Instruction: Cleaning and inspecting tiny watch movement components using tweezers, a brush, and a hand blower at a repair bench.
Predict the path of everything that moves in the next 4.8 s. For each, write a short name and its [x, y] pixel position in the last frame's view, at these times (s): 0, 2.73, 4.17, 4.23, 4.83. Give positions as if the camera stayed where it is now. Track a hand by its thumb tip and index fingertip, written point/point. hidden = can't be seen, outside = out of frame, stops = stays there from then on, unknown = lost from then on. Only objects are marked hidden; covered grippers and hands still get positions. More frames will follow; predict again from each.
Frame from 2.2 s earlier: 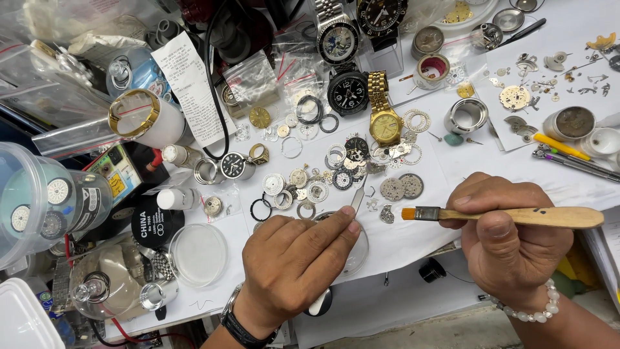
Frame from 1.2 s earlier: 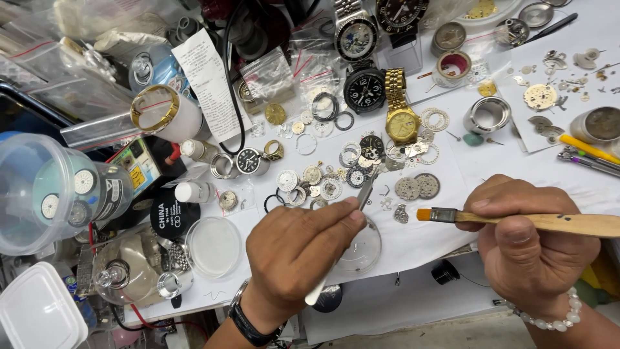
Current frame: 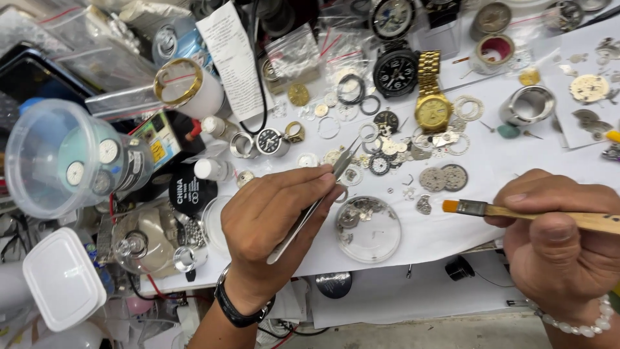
steel tweezers: [315, 202] [263, 216] [280, 217] [280, 214] [261, 224]
wooden-handled brush: [538, 216] hidden [510, 205] stops
cream round watch movement: [333, 158] [333, 158] [329, 151] [327, 149] [330, 145]
left hand: [338, 191]/[332, 187] [276, 203]/[276, 201] [295, 205]/[294, 203] [294, 201]/[293, 199] [284, 211]/[278, 208]

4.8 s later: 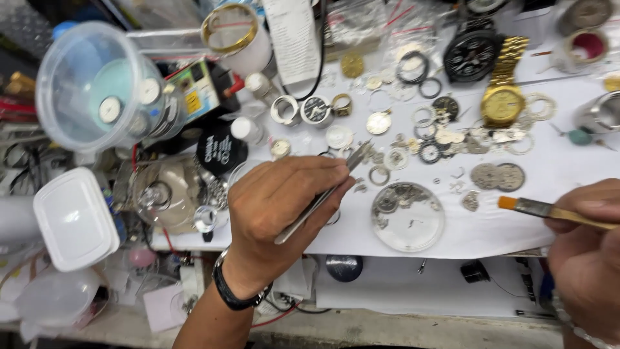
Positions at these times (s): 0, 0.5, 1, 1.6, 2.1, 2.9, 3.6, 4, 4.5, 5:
steel tweezers: [324, 193] [289, 214] [387, 218] [403, 212] [400, 212] [403, 188] [430, 206] [430, 201] [429, 180] [421, 197]
wooden-handled brush: [567, 214] [568, 206] [617, 232] [619, 235] [619, 236] outside outside outside outside outside
left hand: [350, 183]/[346, 178] [317, 199]/[309, 194] [405, 209]/[408, 202] [421, 201]/[425, 192] [423, 205]/[423, 198] [428, 181]/[429, 174] [447, 192]/[448, 187] [446, 185]/[449, 180] [440, 169]/[449, 162] [435, 188]/[440, 178]
right hand: outside/[581, 213] [606, 207]/[575, 213] outside/[598, 212] outside/[589, 213] outside/[587, 214] outside/[591, 214] outside/[586, 216] outside/[584, 216] stops

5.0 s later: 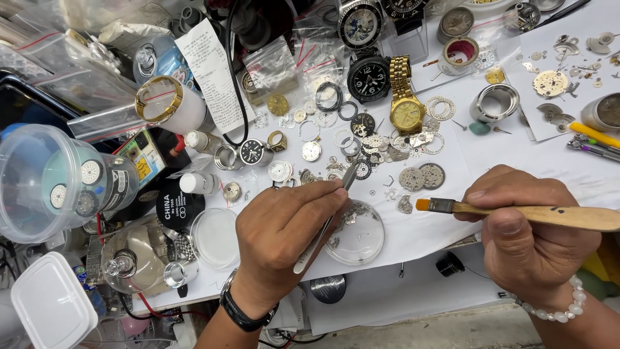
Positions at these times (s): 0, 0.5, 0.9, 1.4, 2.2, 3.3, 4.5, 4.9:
steel tweezers: [328, 215] [333, 207] [330, 206] [328, 221] [310, 244] [380, 218] [394, 191] [394, 208]
wooden-handled brush: [517, 213] [519, 213] [519, 213] [520, 213] [521, 214] [550, 233] [538, 234] [537, 235]
left hand: [339, 204]/[340, 195] [345, 195]/[346, 187] [344, 197]/[343, 187] [339, 202]/[341, 198] [333, 227]/[322, 223] [396, 202]/[394, 195] [403, 176]/[410, 170] [402, 190]/[409, 187]
right hand: [505, 210]/[481, 197] [504, 210]/[480, 197] [504, 208]/[481, 198] [502, 209]/[479, 197] [508, 214]/[485, 198] [546, 231]/[514, 215] [526, 229]/[499, 217] [525, 231]/[499, 216]

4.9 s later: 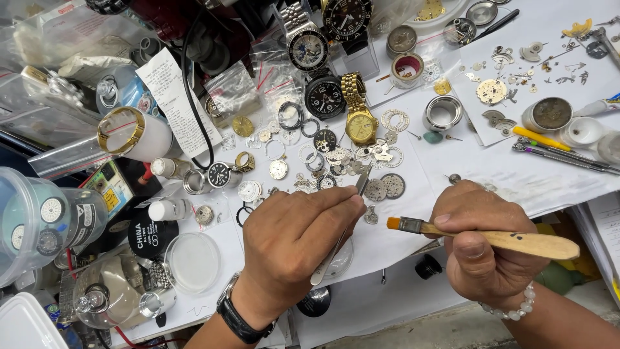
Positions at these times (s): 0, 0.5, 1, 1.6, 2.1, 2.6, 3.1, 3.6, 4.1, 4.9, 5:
steel tweezers: [343, 223] [361, 220] [370, 217] [304, 249] [254, 306] [237, 341] [219, 341] [230, 346] outside [277, 324] [274, 328]
wooden-handled brush: [481, 237] [482, 238] [484, 241] [495, 234] [476, 208] [365, 248] [323, 261] [351, 263] [345, 258] [336, 230] [336, 221]
round silver movement plate: hidden hidden hidden hidden [299, 238] [299, 238] [299, 238] [299, 238] [322, 248] [312, 245] [309, 247]
left hand: [349, 205]/[356, 201] [370, 204]/[374, 198] [382, 200]/[383, 196] [333, 229]/[322, 223] [276, 291]/[260, 290] [258, 316]/[243, 316] [246, 319]/[220, 320] [248, 320]/[241, 321] [250, 338]/[257, 329] [280, 323]/[279, 323] [277, 322]/[278, 324]
right hand: [470, 234]/[449, 220] [473, 238]/[450, 224] [476, 242]/[450, 227] [488, 235]/[463, 219] [509, 213]/[485, 201] [346, 246]/[347, 233] [306, 268]/[309, 254] [331, 267]/[332, 251] [323, 258]/[327, 244] [317, 240]/[325, 236] [316, 234]/[327, 231]

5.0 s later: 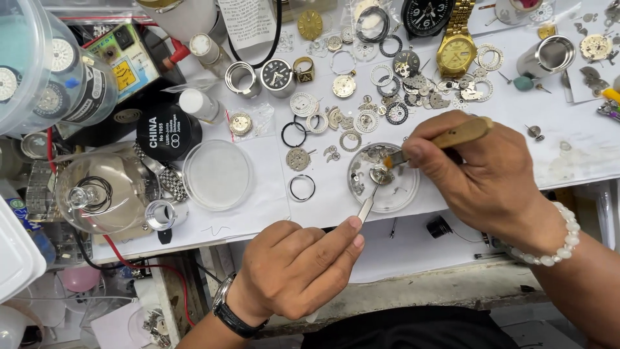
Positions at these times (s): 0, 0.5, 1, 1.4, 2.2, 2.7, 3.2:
steel tweezers: [348, 248] [340, 255] [344, 250] [343, 246] [307, 222] [336, 244] [319, 220]
wooden-handled brush: [436, 144] [452, 160] [447, 161] [445, 152] [476, 154] [454, 155] [457, 162]
left hand: [353, 242]/[351, 245] [349, 243]/[347, 248] [352, 239]/[354, 240] [354, 235]/[353, 236] [336, 215]/[323, 202] [345, 234]/[350, 227] [346, 220]/[335, 202]
right hand: [415, 154]/[411, 158] [422, 162]/[420, 162] [425, 161]/[422, 161] [426, 152]/[422, 157] [450, 154]/[439, 149] [433, 153]/[423, 157] [439, 158]/[430, 165]

